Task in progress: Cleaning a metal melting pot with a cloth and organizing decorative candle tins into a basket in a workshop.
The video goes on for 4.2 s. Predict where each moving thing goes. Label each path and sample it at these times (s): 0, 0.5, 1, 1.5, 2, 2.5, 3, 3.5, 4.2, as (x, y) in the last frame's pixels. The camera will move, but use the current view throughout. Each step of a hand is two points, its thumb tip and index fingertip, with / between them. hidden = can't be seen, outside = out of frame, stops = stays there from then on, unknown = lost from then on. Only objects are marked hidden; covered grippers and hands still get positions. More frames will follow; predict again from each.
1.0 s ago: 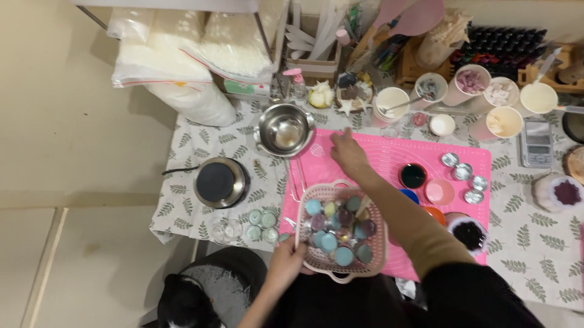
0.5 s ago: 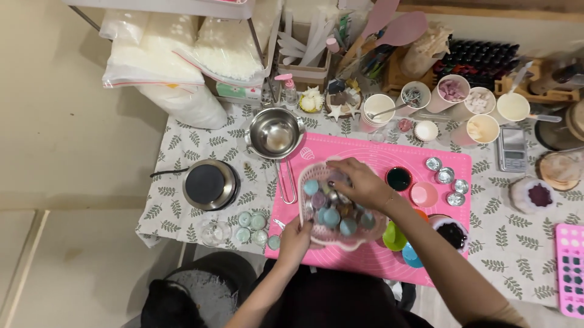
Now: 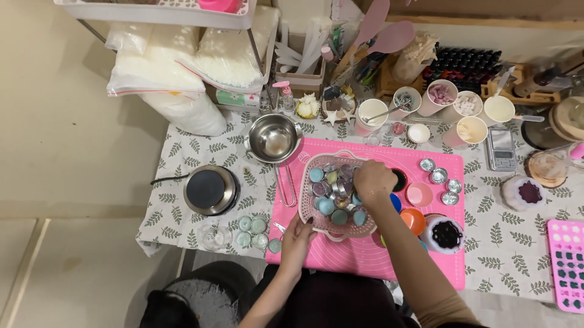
grey-green tealight candle: (275, 246) (275, 246) (275, 246) (268, 248) (262, 249) (334, 218) (358, 207) hidden hidden
pale green tealight candle: (260, 241) (260, 241) (260, 241) (260, 241) (258, 240) (327, 208) hidden hidden hidden
pale green tealight candle: (245, 223) (245, 223) (245, 223) hidden hidden hidden hidden hidden (251, 207)
small clear plastic cup: hidden (402, 141) (369, 133) (373, 136) stops
left hand: (309, 223)/(308, 209) (308, 214)/(314, 206) (246, 268)/(241, 254) (240, 242)/(245, 212) (248, 239)/(269, 214) (255, 240)/(263, 213) (255, 232)/(262, 212) (264, 231)/(261, 209) (261, 211)/(249, 196)
right hand: (359, 168)/(370, 174) (393, 144)/(395, 145) (353, 147)/(360, 127) (265, 254)/(267, 233) (254, 251)/(265, 231) (315, 223)/(331, 211) (347, 209)/(358, 200) (345, 213)/(350, 201) (280, 240)/(282, 223)

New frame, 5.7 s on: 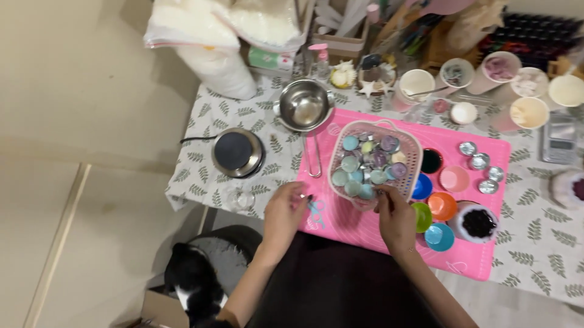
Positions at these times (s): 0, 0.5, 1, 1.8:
clear plastic tealight cups: (240, 198) (230, 199) (336, 191) (562, 172)
left hand: (307, 198)/(305, 190) (211, 230)/(201, 219) (189, 217)/(175, 206) (296, 168)/(286, 148)
right hand: (379, 195)/(377, 190) (234, 215)/(240, 189) (234, 213)/(241, 194) (541, 185)/outside

